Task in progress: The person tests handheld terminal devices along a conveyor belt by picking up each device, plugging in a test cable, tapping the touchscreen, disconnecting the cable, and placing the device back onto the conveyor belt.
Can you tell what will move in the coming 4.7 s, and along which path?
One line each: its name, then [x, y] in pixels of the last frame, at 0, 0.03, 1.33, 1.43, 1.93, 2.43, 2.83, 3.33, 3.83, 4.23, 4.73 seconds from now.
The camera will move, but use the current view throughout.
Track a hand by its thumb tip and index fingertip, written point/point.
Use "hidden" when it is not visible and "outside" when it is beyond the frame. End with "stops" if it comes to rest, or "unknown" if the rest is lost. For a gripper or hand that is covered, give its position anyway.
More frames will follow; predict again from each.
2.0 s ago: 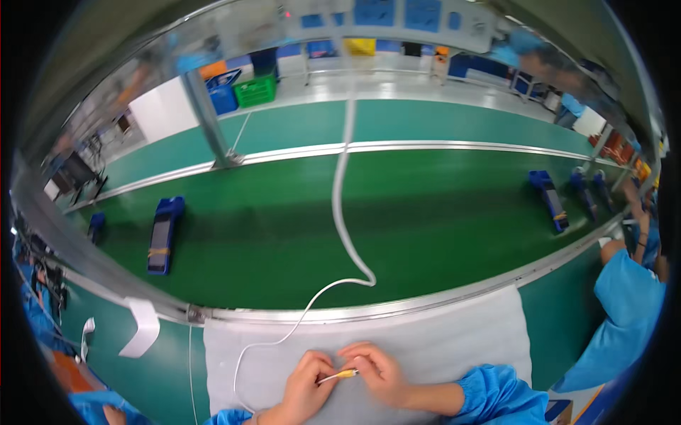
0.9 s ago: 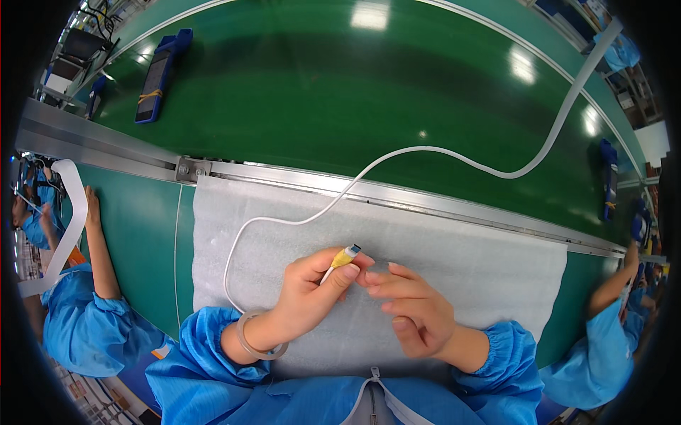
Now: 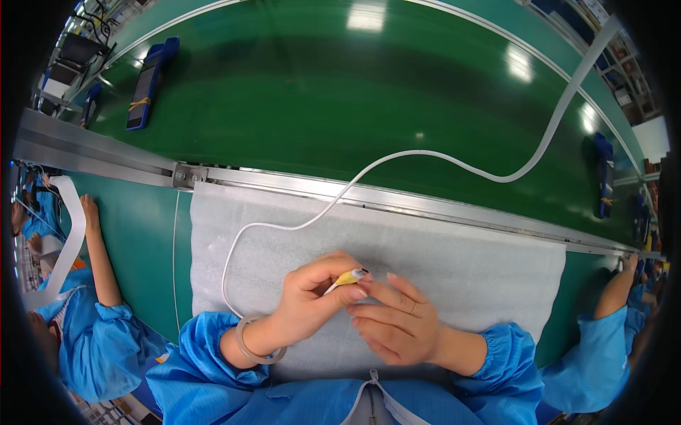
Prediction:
white test cable with yellow-taped plug: [372, 166] [373, 166] [368, 153] [369, 149] [355, 158] [379, 160] [392, 148] [394, 153] [392, 157] [389, 159] [378, 157]
blue handheld terminal with rubber band: [604, 175] [604, 175] [604, 175] [604, 175] [592, 162] [583, 168] [479, 239] [452, 272] [445, 270] [431, 268] [425, 268]
left hand: [361, 291]/[368, 272] [361, 292]/[369, 274] [355, 289]/[354, 288] [355, 284]/[351, 284] [354, 287]/[360, 287] [363, 285]/[369, 284] [392, 295]/[399, 297] [412, 312]/[416, 316] [400, 313]/[401, 312] [385, 297]/[383, 295] [382, 301]/[374, 298]
right hand: [370, 325]/[365, 322] [369, 326]/[365, 323] [385, 302]/[388, 282] [436, 268]/[444, 244] [607, 177]/[613, 183] [594, 171]/[588, 172] [512, 254]/[510, 223] [480, 293]/[482, 257] [473, 297]/[483, 262] [456, 302]/[471, 263] [439, 337]/[466, 279]

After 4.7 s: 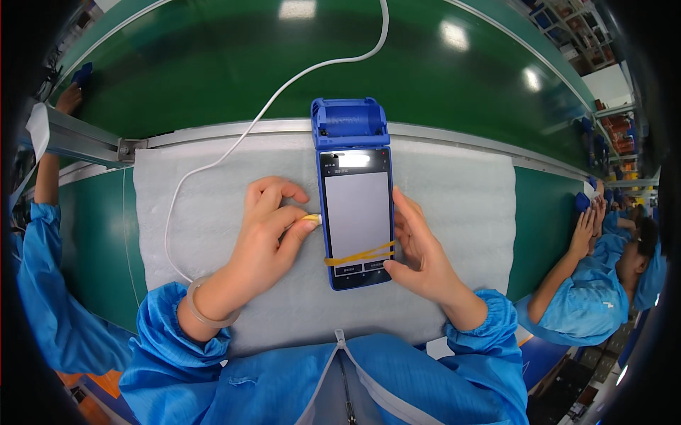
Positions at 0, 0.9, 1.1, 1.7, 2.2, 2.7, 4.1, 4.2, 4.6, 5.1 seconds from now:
blue handheld terminal with rubber band: [355, 194] [352, 195] [353, 194] [354, 196] [354, 194] [353, 194] [355, 197] [355, 196] [353, 197] [409, 154]
right hand: [389, 264]/[396, 191] [384, 267]/[395, 191] [386, 267]/[395, 192] [383, 253]/[396, 187] [388, 261]/[398, 186] [381, 270]/[401, 182] [358, 274]/[399, 186] [356, 275]/[397, 187] [406, 190]/[377, 176] [444, 144]/[424, 134]

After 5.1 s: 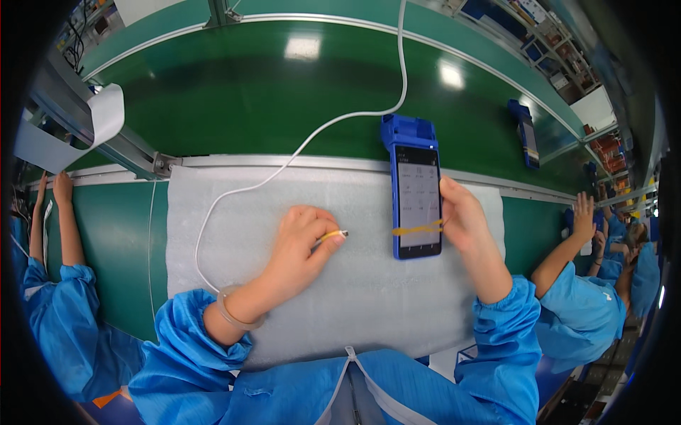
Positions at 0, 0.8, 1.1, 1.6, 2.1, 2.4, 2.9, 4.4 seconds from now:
blue handheld terminal with rubber band: [415, 187] [269, 80] stops
blue handheld terminal with rubber band: [526, 134] [526, 134] [518, 129] [509, 130] [393, 218] [385, 233] [383, 226] [367, 225]
left hand: [341, 242]/[336, 238] [326, 261]/[331, 256] [324, 265]/[322, 261] [328, 266]/[330, 266] [355, 247]/[356, 257] [356, 251]/[356, 259] [351, 249]/[355, 257] [328, 254]/[320, 253]
right hand: [443, 179]/[426, 172] [403, 59]/[407, 57] [532, 133]/[537, 138] [517, 131]/[516, 135] [422, 220]/[420, 194] [412, 233]/[410, 208] [412, 231]/[412, 206] [392, 286]/[399, 213]

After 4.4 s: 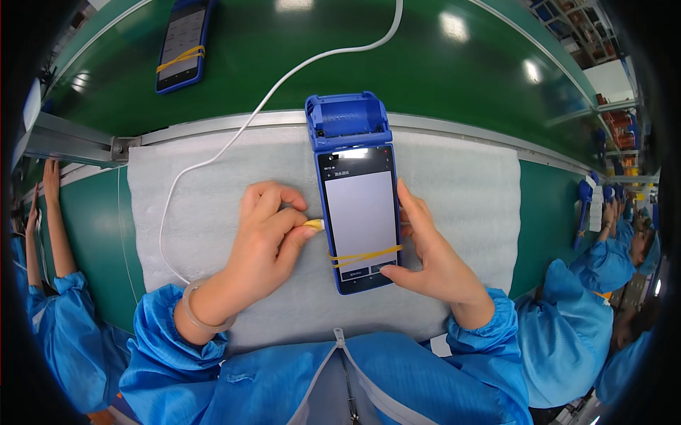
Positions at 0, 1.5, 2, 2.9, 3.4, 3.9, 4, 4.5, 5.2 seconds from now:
white test cable with yellow-taped plug: [282, 81] [278, 82] [275, 86] [273, 86] [273, 86] [273, 87] [275, 87] [271, 97] [279, 83]
blue handheld terminal with rubber band: [358, 194] [358, 194] [357, 193] [355, 196] [353, 195] [351, 200] [354, 201] [328, 97] [231, 15]
left hand: [310, 232]/[300, 231] [310, 233]/[303, 228] [310, 233]/[304, 230] [310, 233]/[303, 229] [309, 233]/[301, 229] [316, 234]/[300, 236] [315, 233]/[300, 236] [321, 230]/[302, 236] [312, 224]/[311, 221]
right hand: [389, 268]/[398, 179] [378, 269]/[400, 185] [376, 274]/[404, 185] [369, 282]/[402, 185] [364, 279]/[399, 185] [405, 193]/[382, 174] [406, 194]/[383, 176] [383, 87]/[365, 76] [334, 63]/[335, 57]

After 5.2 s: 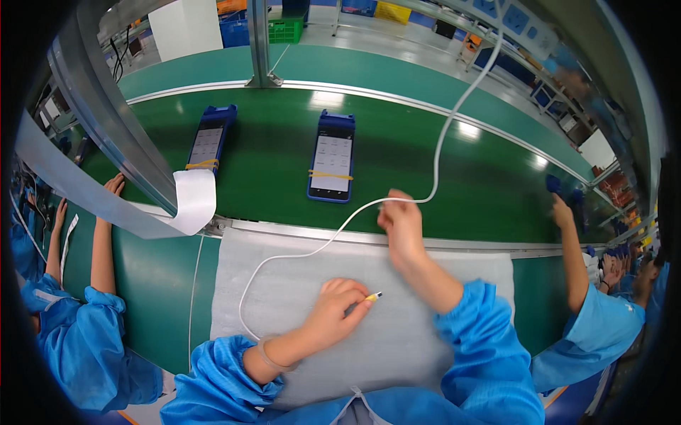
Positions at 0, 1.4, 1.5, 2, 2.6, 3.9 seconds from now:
white test cable with yellow-taped plug: [356, 211] [375, 191] [378, 191] [364, 203] [380, 201] [383, 201]
blue handheld terminal with rubber band: [557, 188] [557, 188] [557, 188] [541, 196] [523, 199] [455, 284]
left hand: [370, 307]/[368, 305] [377, 274]/[377, 284] [372, 275]/[374, 285] [380, 292]/[382, 296] [401, 293]/[398, 292] [415, 299]/[411, 302]
right hand: [389, 199]/[388, 193] [387, 259]/[378, 256] [402, 250]/[401, 241] [547, 198]/[551, 203] [523, 200]/[524, 203] [456, 281]/[458, 263]

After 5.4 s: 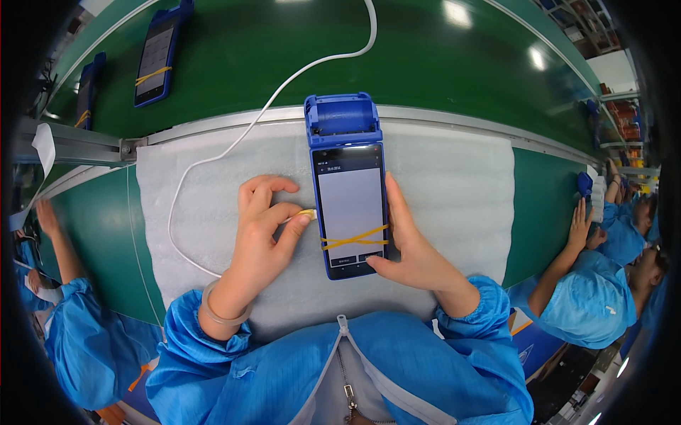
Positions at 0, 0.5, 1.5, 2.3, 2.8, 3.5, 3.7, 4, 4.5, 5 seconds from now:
blue handheld terminal with rubber band: [348, 188] [350, 186] [353, 185] [352, 186] [350, 187] [345, 189] [346, 191] [344, 192] [361, 83] [219, 27]
right hand: [374, 254]/[390, 173] [375, 251]/[390, 171] [373, 255]/[391, 182] [355, 258]/[394, 178] [360, 265]/[393, 179] [348, 266]/[389, 182] [382, 219]/[390, 174] [389, 192]/[371, 173] [403, 80]/[386, 67] [270, 23]/[263, 16]

